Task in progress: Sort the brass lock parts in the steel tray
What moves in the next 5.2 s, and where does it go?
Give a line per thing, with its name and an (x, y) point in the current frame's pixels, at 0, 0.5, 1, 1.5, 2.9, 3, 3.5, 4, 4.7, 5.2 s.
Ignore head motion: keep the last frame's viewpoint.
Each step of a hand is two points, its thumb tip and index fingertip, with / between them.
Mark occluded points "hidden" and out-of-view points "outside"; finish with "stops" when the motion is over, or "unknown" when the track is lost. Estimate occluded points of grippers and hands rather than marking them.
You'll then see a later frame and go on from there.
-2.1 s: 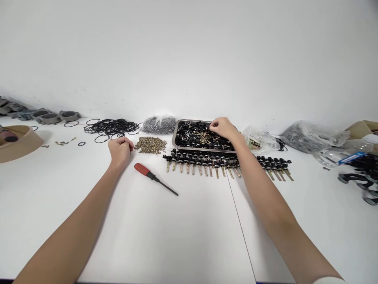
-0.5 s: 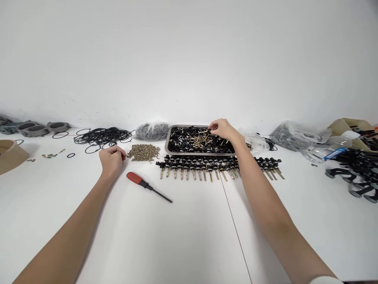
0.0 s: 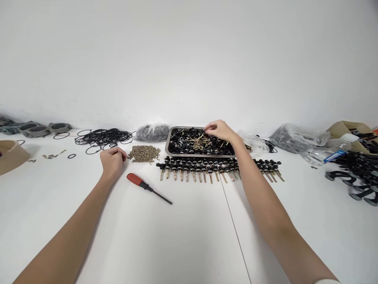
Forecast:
small brass lock part: hidden hidden hidden hidden hidden hidden hidden (195, 137) (245, 143) hidden
right hand: (207, 132)/(204, 131) (197, 134)/(192, 130) (196, 134)/(196, 132) (195, 135)/(195, 135) (225, 122)/(221, 121) (210, 125)/(206, 125) (196, 133)/(196, 135) (194, 136)/(195, 132) (248, 141)/(246, 143) (203, 134)/(200, 132)

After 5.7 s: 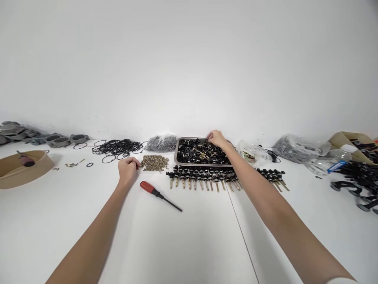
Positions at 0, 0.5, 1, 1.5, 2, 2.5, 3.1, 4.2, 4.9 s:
red-handled screwdriver: (158, 195) (158, 195) (158, 195) (158, 195) (158, 195) (159, 195) (212, 132) (226, 142) (203, 137)
small brass lock part: (208, 139) (248, 151) hidden hidden hidden hidden hidden hidden hidden
left hand: (135, 167)/(140, 166) (135, 166)/(140, 165) (136, 167)/(140, 166) (135, 166)/(140, 165) (147, 168)/(148, 169) (152, 196)/(153, 189) (212, 133)/(206, 129) (230, 143)/(228, 142) (207, 138)/(204, 137)
right hand: (210, 140)/(207, 139) (252, 151)/(247, 149) (208, 144)/(204, 141) (216, 146)/(208, 148) (235, 140)/(228, 140) (250, 159)/(241, 158) (249, 168)/(237, 163) (251, 170)/(238, 163) (251, 171)/(238, 163)

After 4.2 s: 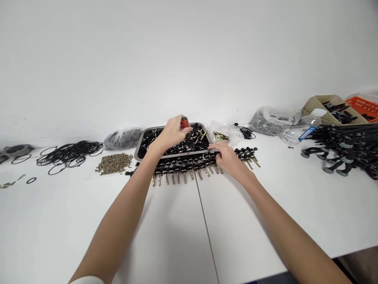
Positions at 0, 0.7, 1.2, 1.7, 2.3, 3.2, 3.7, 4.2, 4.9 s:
red-handled screwdriver: (186, 128) (158, 127) (156, 121) (185, 127) (192, 133) (158, 125) (168, 114) (179, 120) (187, 129)
left hand: (191, 128)/(188, 128) (164, 126)/(160, 127) (161, 116)/(157, 120) (189, 122)/(188, 122) (195, 129)/(195, 128) (163, 120)/(161, 121) (169, 110)/(167, 107) (182, 114)/(181, 112) (189, 125)/(190, 122)

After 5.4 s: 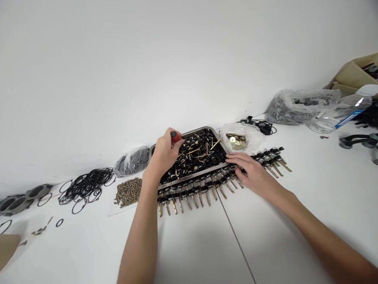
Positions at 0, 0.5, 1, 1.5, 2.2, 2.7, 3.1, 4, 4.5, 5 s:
red-handled screwdriver: (179, 141) (173, 141) (173, 136) (187, 140) (179, 139) (163, 140) (163, 140) (175, 140) (174, 140) (168, 140)
left hand: (183, 140)/(181, 138) (178, 140)/(175, 140) (174, 131)/(172, 129) (191, 138)/(189, 137) (182, 137)/(181, 135) (165, 137)/(164, 136) (165, 136)/(162, 136) (179, 137)/(177, 136) (178, 136)/(176, 136) (171, 136)/(168, 136)

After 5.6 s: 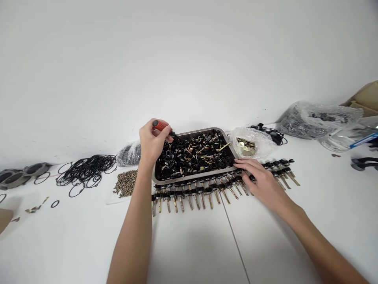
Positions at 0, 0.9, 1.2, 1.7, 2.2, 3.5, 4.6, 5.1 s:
red-handled screwdriver: (170, 133) (171, 132) (167, 134) (178, 137) (169, 132) (157, 133) (165, 134) (156, 133)
left hand: (172, 127)/(169, 127) (173, 127)/(170, 126) (169, 129)/(167, 129) (183, 131)/(179, 131) (168, 126)/(166, 126) (158, 124)/(154, 126) (166, 128)/(163, 129) (158, 126)/(155, 127)

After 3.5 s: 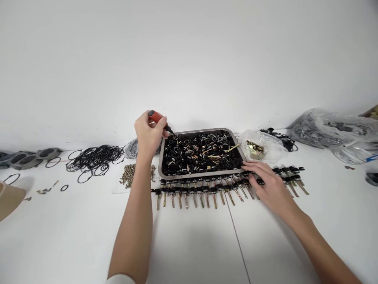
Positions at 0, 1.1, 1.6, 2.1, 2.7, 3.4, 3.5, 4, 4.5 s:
red-handled screwdriver: (166, 127) (173, 129) (165, 127) (173, 130) (169, 131) (173, 132) (169, 129) (176, 136) (168, 129)
left hand: (167, 118)/(163, 120) (175, 123)/(172, 124) (168, 120)/(164, 121) (178, 125)/(176, 127) (175, 125)/(171, 127) (177, 124)/(173, 126) (174, 123)/(169, 125) (184, 136)/(179, 138) (175, 124)/(171, 125)

